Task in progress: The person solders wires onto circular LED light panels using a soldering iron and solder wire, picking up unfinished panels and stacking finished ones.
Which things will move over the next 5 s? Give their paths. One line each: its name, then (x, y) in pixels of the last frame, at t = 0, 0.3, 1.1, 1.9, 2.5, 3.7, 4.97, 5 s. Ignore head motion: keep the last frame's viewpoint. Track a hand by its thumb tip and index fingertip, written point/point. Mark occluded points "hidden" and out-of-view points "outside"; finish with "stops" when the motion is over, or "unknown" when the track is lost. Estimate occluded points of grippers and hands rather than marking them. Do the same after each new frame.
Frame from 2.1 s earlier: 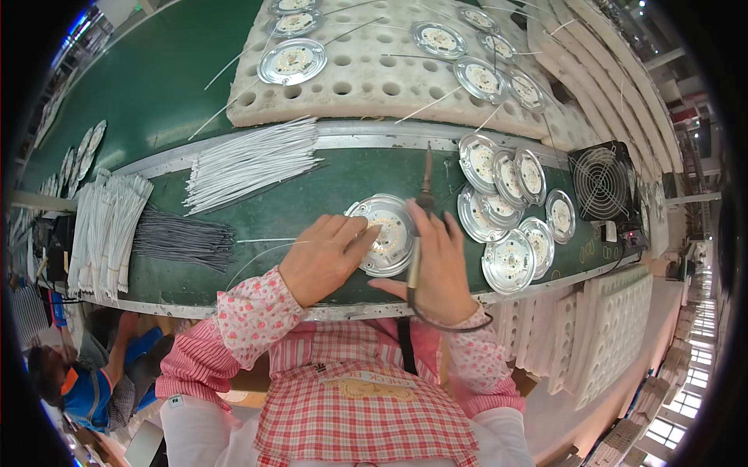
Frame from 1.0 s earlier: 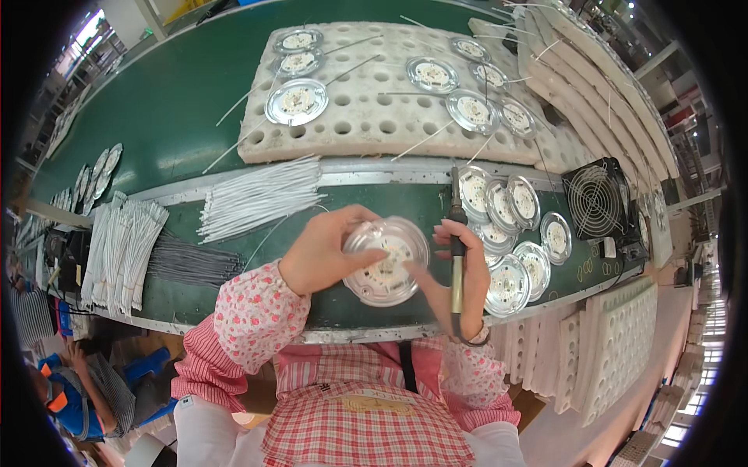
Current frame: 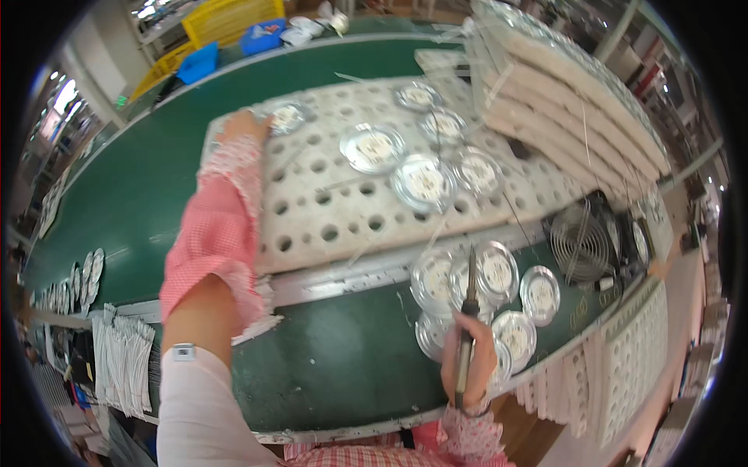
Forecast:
soldering iron: (467, 318) (476, 282) (438, 281) (381, 344) (387, 380) (380, 364) (423, 383) (423, 383)
thin solder wire: (208, 385) (202, 390) (199, 361) (217, 332) (242, 384) (244, 379) (265, 392) (265, 392)
round LED panel: (283, 117) (269, 123) stops
round LED panel: (437, 280) (437, 280) (430, 279) (359, 364) (378, 396) (351, 376) (358, 372) (358, 372)
left hand: (273, 120)/(247, 119) (222, 103)/(213, 108) (274, 333)/(274, 325) (288, 320)/(286, 314) (354, 396)/(352, 385) (350, 371)/(334, 352) (343, 377)/(345, 373) (343, 377)/(345, 372)
right hand: (454, 329)/(461, 313) (439, 308)/(467, 275) (434, 304)/(432, 278) (360, 389)/(363, 338) (399, 430)/(381, 350) (336, 403)/(360, 359) (418, 376)/(401, 374) (419, 376)/(402, 374)

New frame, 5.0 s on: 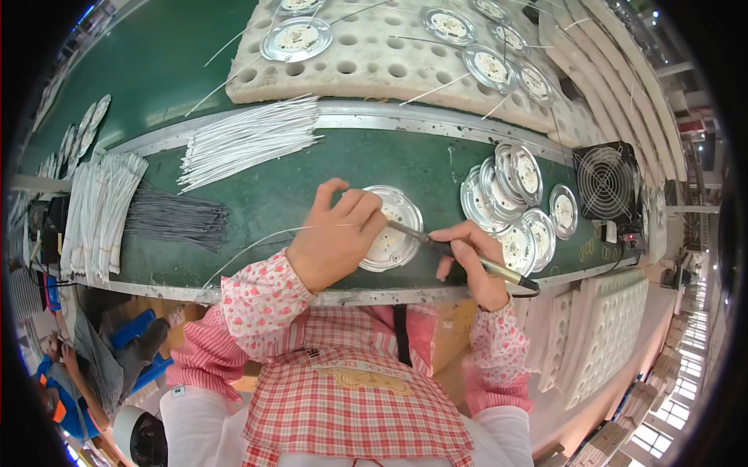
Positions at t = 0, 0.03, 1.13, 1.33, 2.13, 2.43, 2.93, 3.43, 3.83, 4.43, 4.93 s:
soldering iron: (458, 251) (458, 251) (444, 291) (460, 263) (428, 238) (433, 200) (437, 208) (443, 275) (440, 274) (450, 262) (437, 207)
thin solder wire: (269, 237) (268, 237) (203, 147) (187, 171) (263, 225) (258, 219) (254, 219) (282, 217) (283, 219) (264, 248) (260, 187)
round LED panel: (386, 228) (386, 228) (404, 282) (423, 235) (413, 228) (398, 219) (389, 220) (389, 222) (389, 222) (389, 222) (389, 215)
black lead wire: hidden hidden (347, 258) hidden hidden hidden hidden (444, 197) (444, 197) (444, 197) (422, 104)
white lead wire: hidden hidden hidden (283, 109) (290, 212) (280, 220) (269, 219) (268, 220) (268, 220) (268, 220) hidden
left hand: (366, 233)/(373, 224) (365, 233)/(372, 223) (301, 129)/(303, 119) (298, 124)/(305, 107) (388, 229)/(399, 220) (381, 223)/(381, 216) (386, 211)/(367, 187) (371, 220)/(369, 210) (373, 221)/(375, 210) (349, 243)/(380, 214) (376, 206)/(387, 171)
right hand: (456, 240)/(435, 237) (456, 241)/(436, 237) (429, 302)/(432, 283) (432, 264)/(445, 240) (390, 260)/(417, 225) (378, 271)/(419, 177) (378, 250)/(426, 191) (435, 274)/(429, 255) (434, 268)/(424, 254) (455, 254)/(436, 248) (376, 262)/(429, 191)

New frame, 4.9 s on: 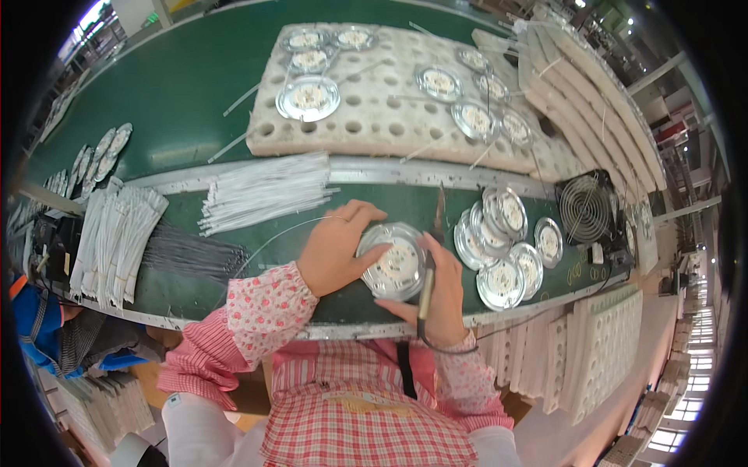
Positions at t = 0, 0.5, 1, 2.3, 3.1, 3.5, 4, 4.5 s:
soldering iron: (434, 251) (482, 246) (484, 255) (528, 315) (443, 250) (441, 272) (424, 268) (423, 267)
thin solder wire: (278, 236) (262, 145) (256, 70) (155, 240) (252, 267) (266, 256) (271, 266) (269, 262)
round LED panel: (393, 260) (355, 76) stops
round LED panel: (500, 283) (500, 283) (500, 283) (511, 280) (407, 281) (417, 278) (407, 286) (391, 278)
black lead wire: (417, 161) (398, 106) (397, 81) (397, 81) (397, 81) (397, 81) (397, 81) hidden
black lead wire: hidden hidden hidden hidden (355, 262) (370, 268) (369, 285) hidden
left hand: (380, 253)/(389, 222) (357, 68)/(332, 54) (340, 74)/(330, 62) (232, 241)/(231, 236) (351, 265)/(353, 263) (379, 275)/(379, 267) (386, 291)/(391, 280) (373, 280)/(370, 277)
right hand: (382, 302)/(426, 238) (430, 270)/(481, 232) (453, 277)/(481, 245) (507, 313)/(528, 301) (409, 283)/(428, 251) (414, 311)/(430, 254) (400, 332)/(413, 262) (359, 318)/(405, 260)

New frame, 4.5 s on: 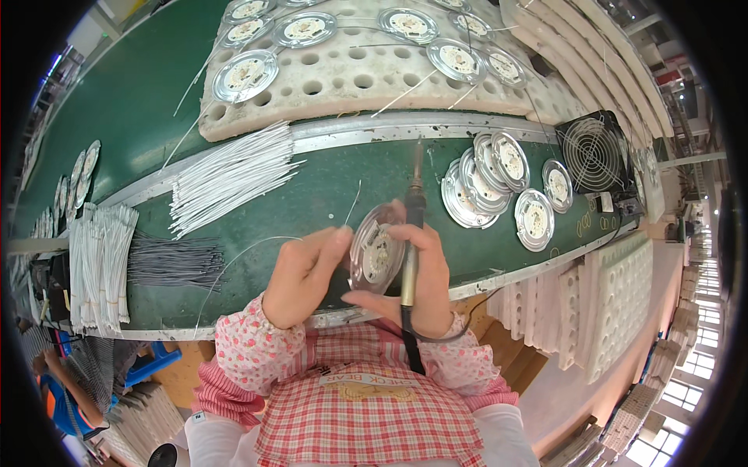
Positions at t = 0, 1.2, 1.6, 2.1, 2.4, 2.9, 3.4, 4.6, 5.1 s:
soldering iron: (413, 233) (443, 269) (445, 261) (456, 263) (423, 242) (430, 234) (399, 265) (453, 227) (426, 246)
thin solder wire: (240, 253) (244, 245) (259, 260) (277, 288) (255, 287) (257, 257) (213, 231) (283, 262) (278, 267)
round LED panel: (378, 249) (373, 239) (373, 239) (373, 239) (373, 239) (373, 239) (366, 262) (413, 231) (402, 240)
left hand: (357, 254)/(355, 250) (359, 259)/(349, 269) (368, 246)/(362, 251) (338, 266)/(362, 234) (353, 261)/(364, 237) (349, 252)/(352, 242) (298, 183)/(294, 175) (397, 245)/(401, 240) (378, 253)/(390, 241)
right hand: (348, 300)/(389, 228) (443, 272)/(423, 258) (445, 258)/(423, 249) (448, 265)/(430, 248) (400, 264)/(415, 237) (399, 245)/(409, 220) (375, 309)/(382, 259) (423, 241)/(439, 216) (377, 277)/(408, 233)

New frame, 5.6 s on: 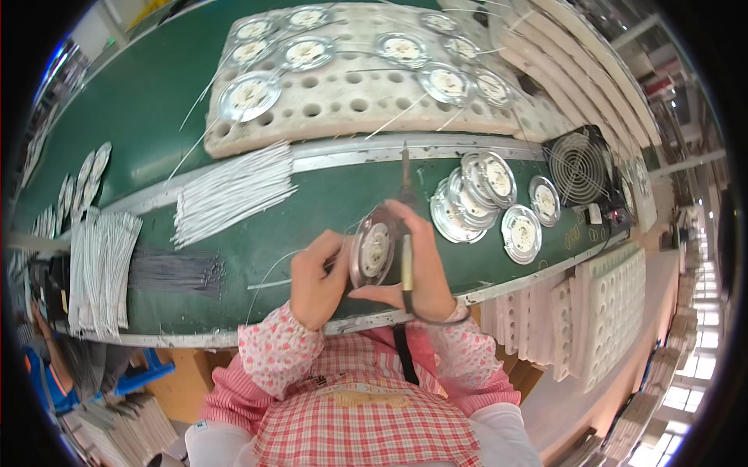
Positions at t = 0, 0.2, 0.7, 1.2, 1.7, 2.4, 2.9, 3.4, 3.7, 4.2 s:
soldering iron: (407, 222) (370, 253) (367, 234) (457, 306) (427, 300) (409, 310) (394, 250) (410, 236) (428, 222) (513, 215)
thin solder wire: (275, 266) (273, 264) (270, 259) (267, 253) (260, 269) (259, 279) (268, 280) (269, 221) hidden hidden
round LED panel: (374, 249) (337, 231) (343, 223) (366, 263) (366, 263) (366, 263) (361, 258) (370, 253) (360, 186) (305, 98)
white lead wire: (273, 284) (268, 258) (259, 198) (255, 146) stops
left hand: (349, 250)/(353, 245) (339, 244)/(333, 228) (338, 206)/(315, 178) (354, 266)/(349, 270) (350, 274)/(348, 272) (330, 276)/(356, 251) (329, 278)/(358, 253) (369, 230)/(361, 216) (371, 212)/(362, 192) (296, 95)/(281, 80)
right hand: (357, 292)/(396, 204) (342, 272)/(385, 211) (336, 247)/(383, 206) (439, 299)/(436, 279) (416, 299)/(407, 285) (411, 305)/(402, 293) (360, 287)/(390, 237) (363, 297)/(400, 224) (374, 279)/(420, 200) (474, 226)/(515, 195)

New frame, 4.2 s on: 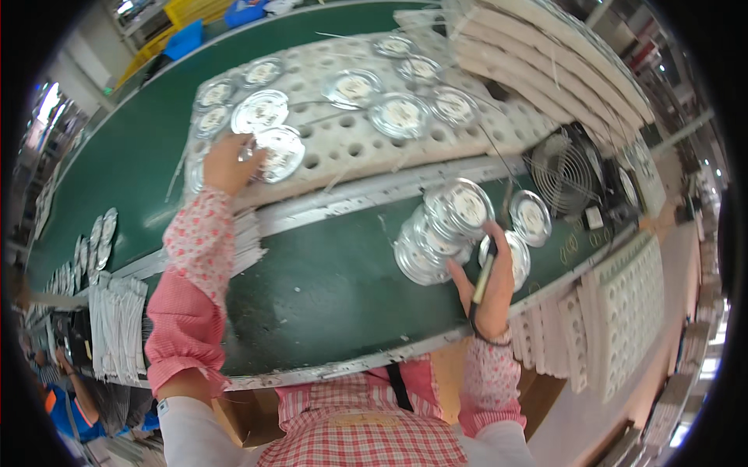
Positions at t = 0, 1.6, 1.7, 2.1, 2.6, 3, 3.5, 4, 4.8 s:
soldering iron: (492, 248) (379, 294) (384, 305) (378, 299) (366, 298) (356, 296) (386, 308) (397, 327) (403, 316)
thin solder wire: hidden (234, 319) (248, 318) (249, 316) (244, 325) (242, 328) (237, 331) (260, 330) (253, 328)
round LED panel: (275, 153) (257, 164) stops
round LED panel: (470, 204) (361, 311) (372, 311) (373, 308) (347, 315) (338, 313) (341, 303) stops
black lead wire: hidden (310, 311) (326, 315) (329, 312) (310, 324) hidden hidden hidden hidden
left hand: (264, 153)/(250, 139) (312, 314)/(317, 301) (336, 320)/(340, 309) (341, 319)/(344, 307) (327, 325)/(325, 317) (322, 315)/(325, 318) (299, 309)/(293, 310) (326, 318)/(321, 314) (324, 321)/(327, 311)
right hand: (452, 264)/(492, 226) (345, 351)/(372, 274) (367, 358)/(380, 272) (375, 359)/(378, 269) (336, 364)/(344, 299) (329, 363)/(335, 296) (365, 333)/(367, 304) (389, 324)/(377, 316) (400, 311)/(384, 310)

